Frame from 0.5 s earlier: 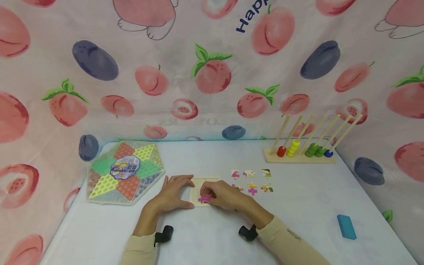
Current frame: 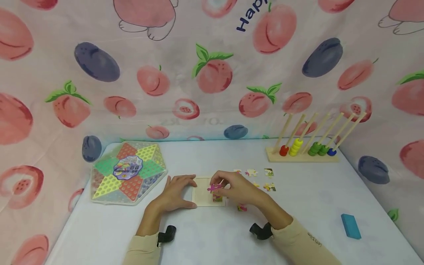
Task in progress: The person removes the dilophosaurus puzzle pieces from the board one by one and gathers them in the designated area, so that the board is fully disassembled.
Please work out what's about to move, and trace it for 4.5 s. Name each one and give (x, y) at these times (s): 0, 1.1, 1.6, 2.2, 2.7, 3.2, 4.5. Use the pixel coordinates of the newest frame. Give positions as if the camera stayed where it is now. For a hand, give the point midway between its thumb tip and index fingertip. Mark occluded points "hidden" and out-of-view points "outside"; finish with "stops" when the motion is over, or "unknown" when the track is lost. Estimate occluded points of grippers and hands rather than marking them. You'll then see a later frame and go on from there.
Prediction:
pink puzzle piece: (215, 188) (257, 201) stops
right hand: (214, 189) (257, 199) (258, 203) (258, 202) (251, 193) (228, 186) (217, 199)

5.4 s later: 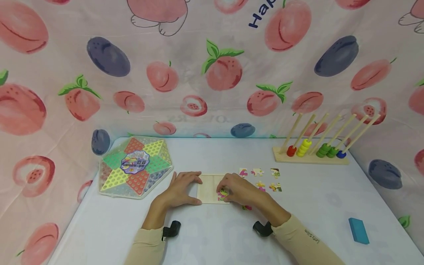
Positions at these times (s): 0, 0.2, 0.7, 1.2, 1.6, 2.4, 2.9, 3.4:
pink and green corner puzzle piece: (223, 194) (224, 194) (226, 189) (241, 179) (264, 180) (283, 205) stops
right hand: (222, 197) (221, 196) (224, 190) (239, 182) (262, 181) (282, 204) stops

